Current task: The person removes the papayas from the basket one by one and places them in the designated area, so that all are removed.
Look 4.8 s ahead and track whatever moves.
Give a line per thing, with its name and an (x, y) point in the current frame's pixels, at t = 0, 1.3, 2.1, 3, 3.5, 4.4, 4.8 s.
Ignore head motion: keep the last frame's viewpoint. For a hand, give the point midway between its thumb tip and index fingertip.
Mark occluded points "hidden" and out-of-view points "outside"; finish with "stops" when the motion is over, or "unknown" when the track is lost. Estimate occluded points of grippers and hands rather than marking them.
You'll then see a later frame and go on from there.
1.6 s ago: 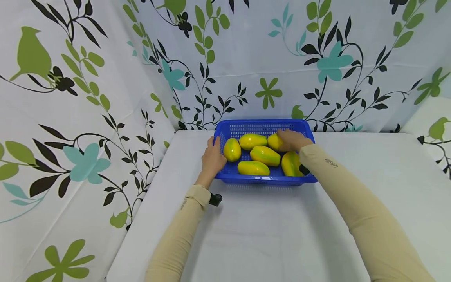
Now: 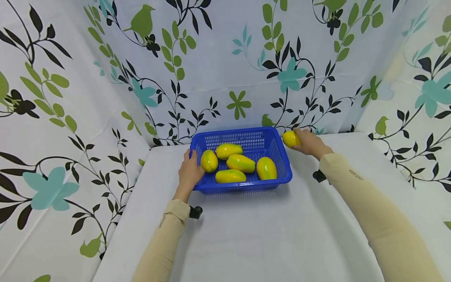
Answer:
yellow papaya: (291, 139) (289, 159) stops
right hand: (289, 139) (275, 138) (256, 150) (252, 166) stops

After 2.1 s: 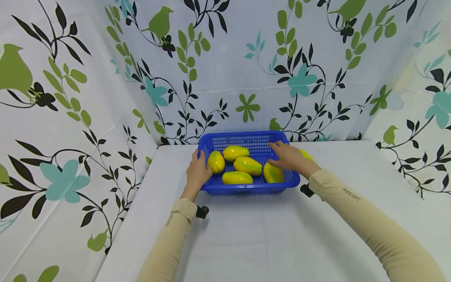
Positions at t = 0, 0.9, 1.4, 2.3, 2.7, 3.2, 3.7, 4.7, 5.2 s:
yellow papaya: (273, 173) (271, 172) (271, 172) (270, 172) (269, 168) (275, 153) (304, 151) (308, 167) (305, 178)
right hand: (265, 153) (260, 168) (260, 169) (260, 172) (259, 168) (266, 153) (293, 151) (298, 168) (293, 176)

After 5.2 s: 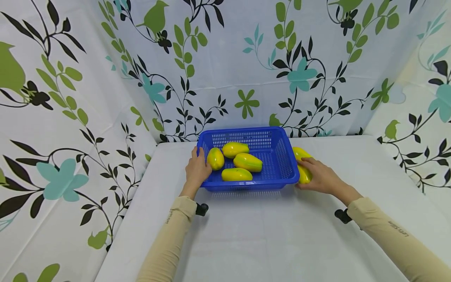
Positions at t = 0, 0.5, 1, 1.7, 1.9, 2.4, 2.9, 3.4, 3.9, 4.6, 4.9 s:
yellow papaya: (303, 175) (302, 179) (293, 184) stops
right hand: (292, 173) (291, 176) (293, 166) (274, 152) (265, 152) (252, 156) (245, 160) (242, 164) (240, 164) (242, 163) (244, 163)

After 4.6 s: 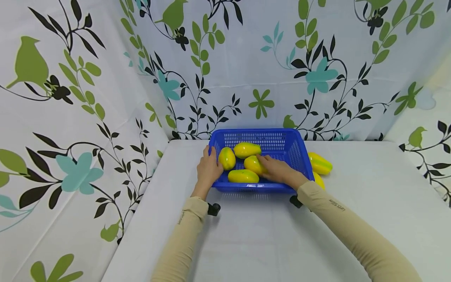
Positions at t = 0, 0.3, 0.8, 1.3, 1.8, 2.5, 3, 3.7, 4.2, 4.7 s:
yellow papaya: (256, 164) (258, 165) (265, 160) (274, 153) (288, 144) (314, 138) (317, 142) (316, 149) (316, 151) (315, 153)
right hand: (254, 164) (256, 164) (263, 158) (272, 152) (286, 142) (313, 137) (316, 141) (315, 149) stops

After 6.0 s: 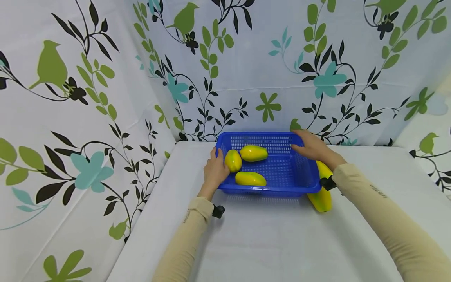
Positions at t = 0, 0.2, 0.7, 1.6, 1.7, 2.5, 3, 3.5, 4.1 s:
yellow papaya: (254, 154) (254, 154) (254, 154) (254, 154) (254, 154) (250, 156) (250, 160) (255, 159) (269, 151)
right hand: (288, 139) (284, 138) (269, 140) (251, 146) (248, 148) (244, 156) (245, 161) (250, 159) (264, 151)

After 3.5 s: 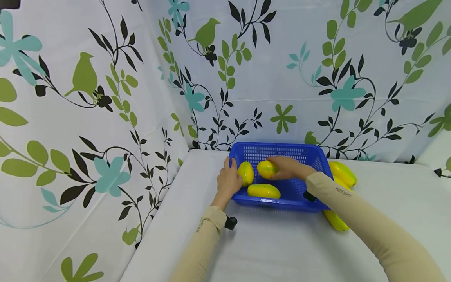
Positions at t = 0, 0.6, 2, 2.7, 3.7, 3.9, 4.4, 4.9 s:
yellow papaya: (268, 169) (283, 162) (342, 159) (359, 163) (365, 172) (365, 173) (366, 177) (371, 179)
right hand: (264, 169) (278, 162) (337, 157) (353, 163) (360, 171) (361, 173) (361, 176) (361, 168)

